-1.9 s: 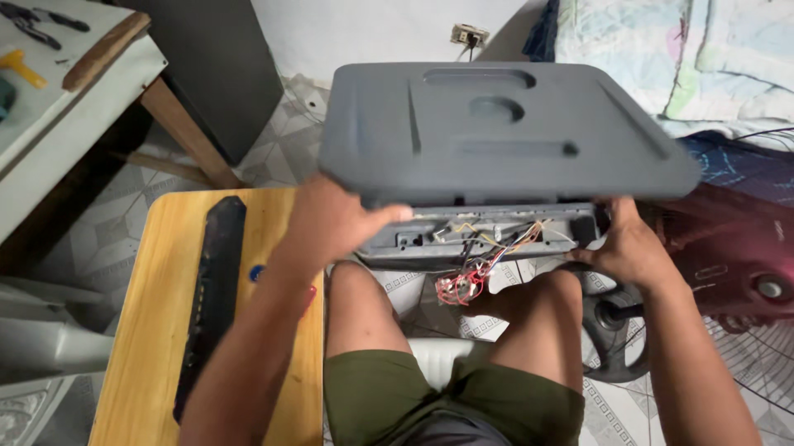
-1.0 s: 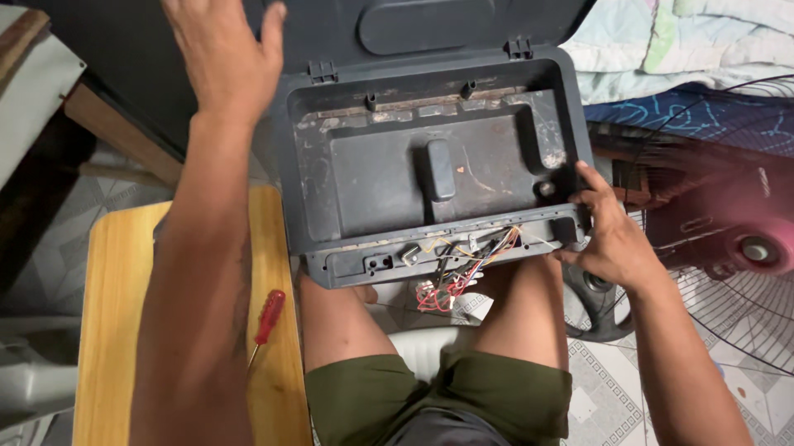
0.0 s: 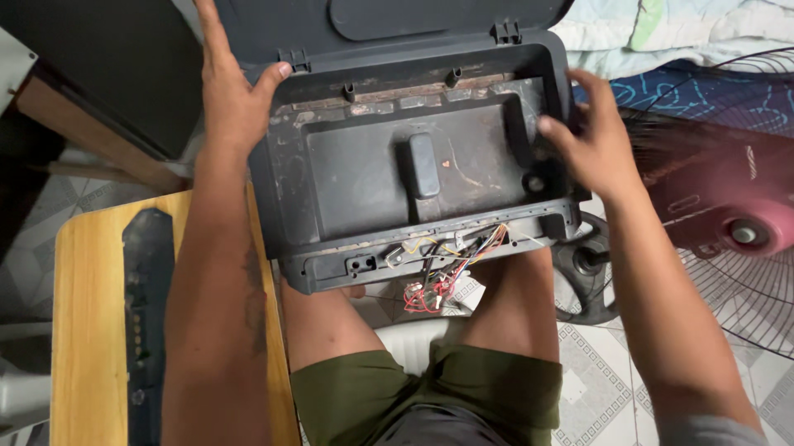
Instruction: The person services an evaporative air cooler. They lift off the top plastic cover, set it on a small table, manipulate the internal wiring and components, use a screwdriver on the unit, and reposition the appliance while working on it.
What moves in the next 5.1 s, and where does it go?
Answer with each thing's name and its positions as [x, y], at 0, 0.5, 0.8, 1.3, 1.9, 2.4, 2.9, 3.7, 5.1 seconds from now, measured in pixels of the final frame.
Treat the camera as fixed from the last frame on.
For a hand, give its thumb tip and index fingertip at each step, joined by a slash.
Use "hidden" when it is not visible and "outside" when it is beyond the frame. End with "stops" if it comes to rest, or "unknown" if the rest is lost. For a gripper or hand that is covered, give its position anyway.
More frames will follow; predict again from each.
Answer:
gray air cooler body: [419, 171] [419, 168] [417, 162] [406, 164] [408, 158] [406, 159] [403, 148] [398, 160] hidden
gray plastic top cover: [391, 22] [394, 32] [386, 20] outside outside outside outside outside [406, 169]
left hand: [281, 74]/[198, 0] [283, 71]/[203, 9] [276, 72]/[190, 6] [291, 85]/outside [296, 70]/outside [286, 63]/outside [232, 25]/outside [266, 60]/outside [231, 106]/[232, 92]
right hand: [544, 127]/[578, 75] [517, 101]/[559, 34] [510, 97]/[548, 29] [536, 80]/[546, 31] [547, 87]/[556, 37] [544, 82]/[555, 33] [547, 73]/[559, 22] [547, 96]/[556, 61] [546, 145]/[538, 132]

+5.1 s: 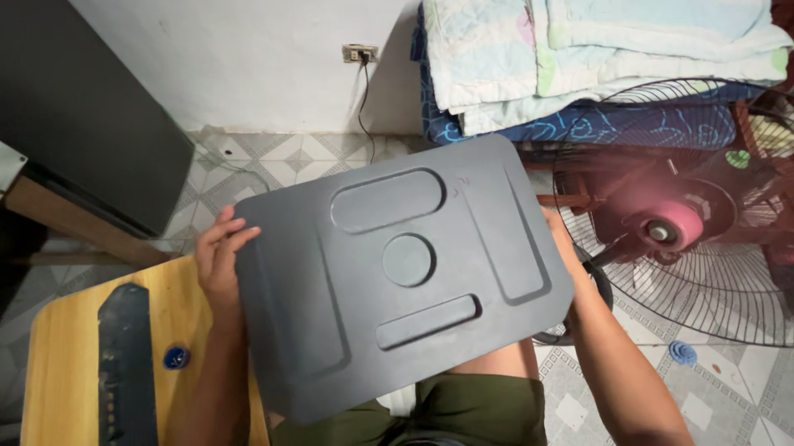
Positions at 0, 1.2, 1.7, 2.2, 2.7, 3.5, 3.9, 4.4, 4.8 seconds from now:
gray plastic top cover: [407, 270] [373, 79] [375, 87] [379, 79] [380, 73] [393, 77] [394, 78] [390, 81] [388, 82]
left hand: [256, 241]/[256, 229] [234, 165]/[227, 170] [236, 172]/[233, 168] [239, 173]/[238, 171] [284, 200]/[221, 172] [270, 188]/[260, 176] stops
right hand: [518, 224]/[510, 212] [514, 211]/[506, 212] [513, 210]/[505, 212] [513, 141]/[520, 112] [502, 96]/[493, 107] [525, 90]/[507, 95] [525, 88]/[510, 100] [516, 81]/[498, 84] [511, 78]/[496, 86]

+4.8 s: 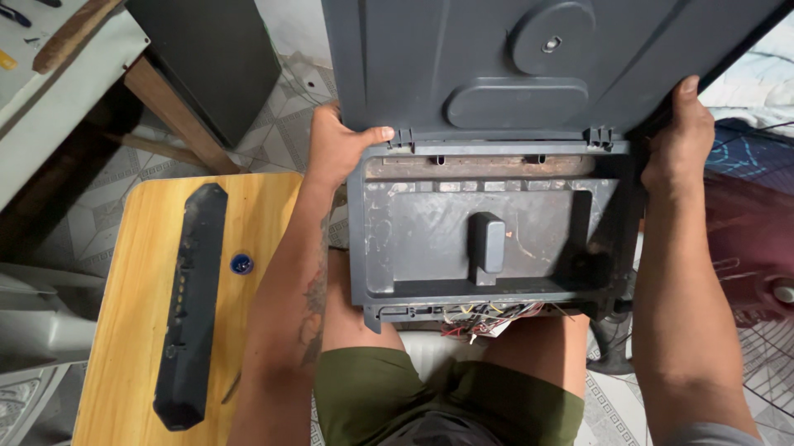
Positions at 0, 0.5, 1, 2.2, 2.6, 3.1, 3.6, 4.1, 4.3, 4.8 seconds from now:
gray air cooler body: [488, 239] [488, 239] [488, 239] [488, 239] [488, 239] [488, 239] [487, 243] [481, 231] [482, 206] [477, 169]
gray plastic top cover: [548, 47] [543, 49] [529, 52] [503, 33] [474, 22] [418, 49] [396, 22] [416, 53] [428, 49] [429, 29]
left hand: [390, 133]/[381, 115] [390, 132]/[381, 115] [390, 132]/[384, 119] [365, 106]/[365, 99] [327, 104]/[329, 92] [271, 155]/[272, 143] [264, 155]/[261, 135] [293, 161]/[286, 142] [307, 152]/[299, 133] [328, 117]/[323, 107]
right hand: [694, 78]/[659, 83] [692, 75]/[659, 75] [680, 71]/[649, 85] [658, 105]/[635, 108] [649, 117]/[621, 121] [542, 250]/[555, 242] [455, 313]/[443, 287] [446, 286]/[432, 268] [445, 253]/[435, 238] [449, 177]/[433, 159]

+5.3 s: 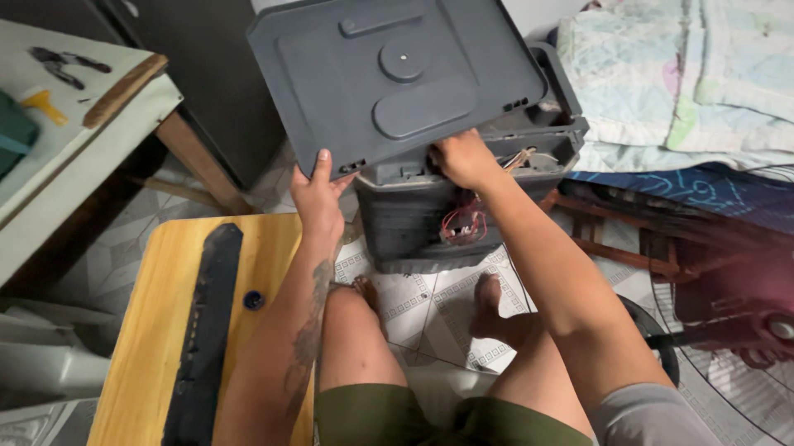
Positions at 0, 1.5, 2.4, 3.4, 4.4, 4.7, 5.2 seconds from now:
gray air cooler body: [462, 180] [450, 147] stops
gray plastic top cover: [399, 67] [257, 172] [247, 189] [125, 339] [115, 348] [107, 350] [126, 331]
long black control panel strip: [205, 337] [205, 337] [160, 346] [161, 320] [159, 305] [157, 305] [111, 330]
left hand: [323, 153]/[319, 144] [188, 294]/[186, 275] [139, 345]/[130, 346] [126, 327]/[118, 316] [143, 331]/[136, 325] [149, 332]/[135, 324] [185, 275]/[172, 272]
right hand: [436, 153]/[428, 137] [308, 233]/[321, 213] [303, 214]/[310, 184] [182, 323]/[188, 298] [174, 334]/[199, 291] [175, 343]/[177, 301] [242, 256]/[231, 248]

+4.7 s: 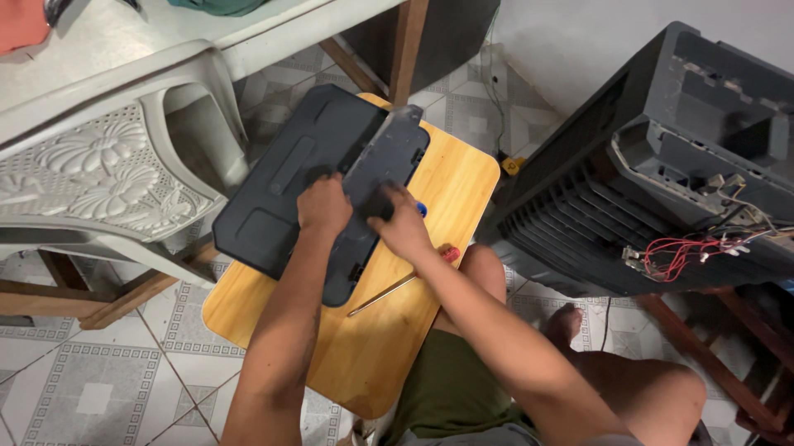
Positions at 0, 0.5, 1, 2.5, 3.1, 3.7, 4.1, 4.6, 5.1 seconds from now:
gray air cooler body: [664, 180] [664, 180] [695, 193] [691, 216] [720, 244] [729, 255] [750, 274] [756, 283] [778, 290]
gray plastic top cover: [313, 192] [331, 188] stops
long black control panel strip: [370, 180] [376, 191] [405, 223] stops
red-handled screwdriver: [404, 280] [404, 280] [404, 280] [404, 280] [404, 280] [404, 280] [404, 280] [404, 280] [421, 272]
left hand: [346, 196]/[338, 183] [436, 176]/[425, 165] [684, 150]/[703, 114] [664, 259]/[690, 188] [739, 338]/[731, 260] [707, 305]/[715, 251] [738, 366]/[740, 309] [753, 387]/[762, 342] [568, 286]/[567, 268]
right hand: [370, 222]/[386, 186] [520, 196]/[520, 183] outside [758, 325]/outside [696, 349]/[781, 318] [715, 395]/[769, 357] [755, 436]/outside outside outside

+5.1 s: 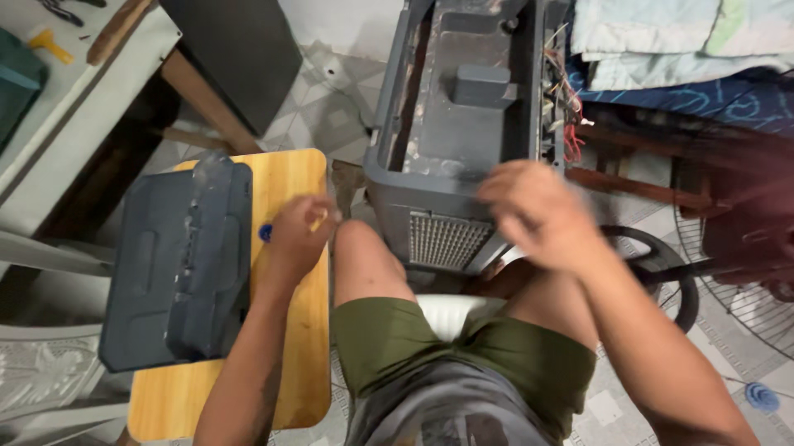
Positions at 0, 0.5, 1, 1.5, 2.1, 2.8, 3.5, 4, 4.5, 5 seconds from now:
red-handled screwdriver: [304, 264] [306, 257] [543, 205] [689, 139] [645, 144] [625, 154] [623, 148] [614, 160] [614, 168] [613, 175]
left hand: [335, 216]/[330, 204] [310, 262]/[305, 255] [535, 228]/[539, 168] [572, 190]/[587, 166] [566, 200]/[573, 183] [561, 201]/[569, 191] [559, 198]/[566, 188] [563, 205]/[565, 196] [562, 205]/[565, 198] [560, 212]/[563, 204]
right hand: [501, 214]/[489, 198] [405, 274]/[394, 264] [523, 213]/[548, 151] [717, 115]/[778, 38] [658, 134]/[690, 67] [631, 146]/[663, 86] [632, 137]/[652, 79] [626, 144]/[629, 104] [617, 150]/[635, 107] [624, 160]/[628, 121]

